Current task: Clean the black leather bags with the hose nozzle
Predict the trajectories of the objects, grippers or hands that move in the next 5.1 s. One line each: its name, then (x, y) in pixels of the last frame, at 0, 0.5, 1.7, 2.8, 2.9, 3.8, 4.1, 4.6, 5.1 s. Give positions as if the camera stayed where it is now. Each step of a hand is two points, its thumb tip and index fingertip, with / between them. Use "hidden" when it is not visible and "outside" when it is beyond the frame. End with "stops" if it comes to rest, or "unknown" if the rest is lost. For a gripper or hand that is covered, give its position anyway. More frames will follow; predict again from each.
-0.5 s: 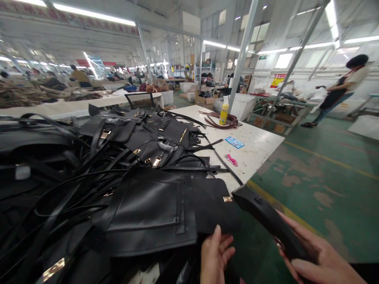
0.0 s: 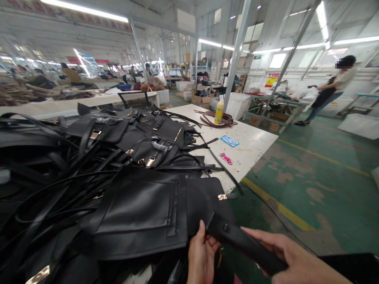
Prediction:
black hose nozzle: (243, 243) (247, 243) (224, 221) (223, 230) (218, 229) (188, 213) (182, 199) (191, 193) (161, 176)
black leather bag with gold zipper: (157, 213) (150, 209) (123, 211) (123, 208) (122, 209) (114, 211) (111, 211) (120, 213) (123, 216)
left hand: (205, 221)/(214, 221) (197, 214)/(206, 215) (158, 212)/(167, 203) (167, 217)/(176, 211) (167, 219)/(176, 214) (166, 199)/(169, 198) (163, 199)/(166, 195) (153, 207)/(159, 198) (148, 224)/(151, 205)
right hand: outside/(242, 231) outside/(242, 232) (245, 249)/(218, 210) (250, 268)/(221, 221) (242, 259)/(216, 217) (201, 241)/(189, 201) (190, 227)/(184, 190) (198, 219)/(196, 182) (155, 183)/(152, 169)

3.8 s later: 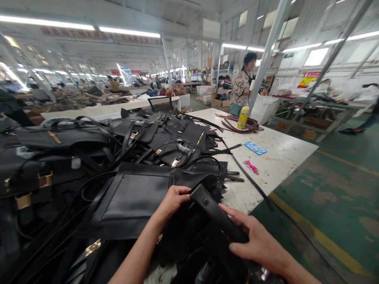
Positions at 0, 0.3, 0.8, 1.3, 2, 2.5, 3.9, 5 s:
black hose nozzle: (218, 216) (213, 201) (221, 197) (190, 176) (198, 178) (179, 189) (188, 183) (186, 187)
black leather bag with gold zipper: (151, 201) (149, 201) (156, 204) (156, 207) (161, 205) (156, 209) (161, 212) (163, 214)
left hand: (195, 199)/(196, 198) (191, 198)/(193, 195) (184, 204)/(188, 196) (176, 219)/(179, 202) (177, 178)/(176, 174) (169, 180)/(176, 173) (170, 180)/(178, 175) (169, 189)/(174, 182)
right hand: (233, 248)/(219, 204) (222, 231)/(215, 193) (230, 224)/(226, 187) (185, 182)/(181, 168) (203, 193)/(202, 171) (184, 210)/(182, 187) (188, 199)/(192, 176) (189, 200)/(189, 179)

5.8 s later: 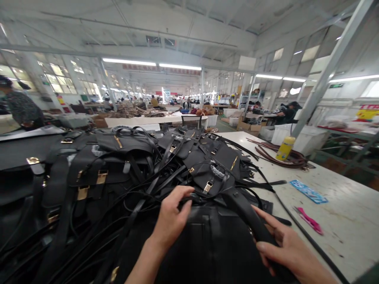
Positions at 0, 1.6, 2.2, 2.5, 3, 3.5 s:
black hose nozzle: (248, 215) outside outside outside outside (188, 270)
black leather bag with gold zipper: (198, 248) (216, 279) (221, 277) outside outside outside
left hand: (189, 203)/(193, 191) (126, 253)/(134, 251) (135, 273)/(140, 251) (136, 279)/(140, 253) (140, 281)/(142, 254) (137, 278)/(136, 275)
right hand: (255, 244)/(252, 206) outside/(156, 264) outside/(161, 261) outside/(172, 268) outside/(171, 263) outside/(188, 243)

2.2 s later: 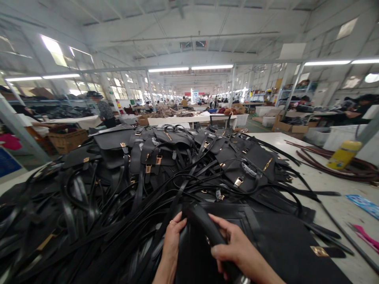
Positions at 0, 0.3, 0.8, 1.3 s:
black hose nozzle: (207, 226) (218, 234) (216, 230) (229, 221)
black leather bag with gold zipper: (252, 241) (253, 245) (254, 244) (255, 252)
left hand: (189, 219)/(189, 209) (191, 220)/(190, 208) (193, 222)/(191, 210) (190, 220)/(189, 220)
right hand: (215, 253)/(208, 214) (227, 259)/(215, 219) (222, 254)/(214, 217) (228, 241)/(227, 207)

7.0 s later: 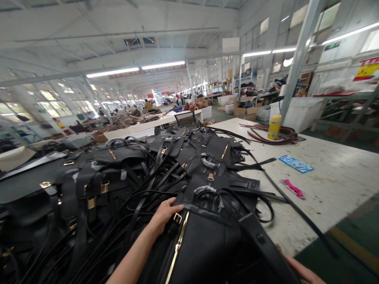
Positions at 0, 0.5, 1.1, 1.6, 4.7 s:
black hose nozzle: hidden (232, 230) (237, 228) hidden (279, 247)
black leather bag with gold zipper: (204, 233) (211, 237) (208, 235) (210, 236) (184, 144)
left hand: (185, 208)/(185, 201) (196, 217)/(194, 197) (192, 226)/(190, 211) (200, 238)/(198, 215) (163, 233)/(155, 210)

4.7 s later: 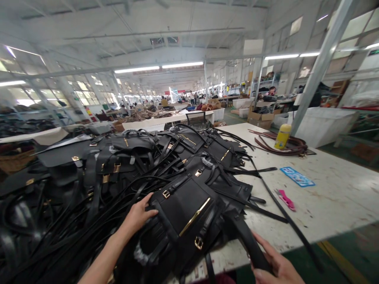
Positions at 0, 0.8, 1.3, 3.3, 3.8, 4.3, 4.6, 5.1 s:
black hose nozzle: (248, 239) (243, 205) (201, 230) (157, 219) (164, 239) (174, 265) outside outside
black leather bag with gold zipper: (184, 215) (186, 214) (183, 234) (183, 227) (183, 234) (183, 261) (183, 276) (180, 281)
left hand: (156, 210)/(153, 192) (156, 210)/(153, 195) (154, 225)/(143, 212) (144, 249)/(145, 244) (145, 248)/(150, 233) (147, 248)/(149, 231) (146, 250)/(148, 231) (146, 253)/(150, 235)
right hand: (257, 267)/(250, 231) (238, 209)/(241, 194) (211, 263)/(203, 221) (152, 236)/(162, 215) unknown

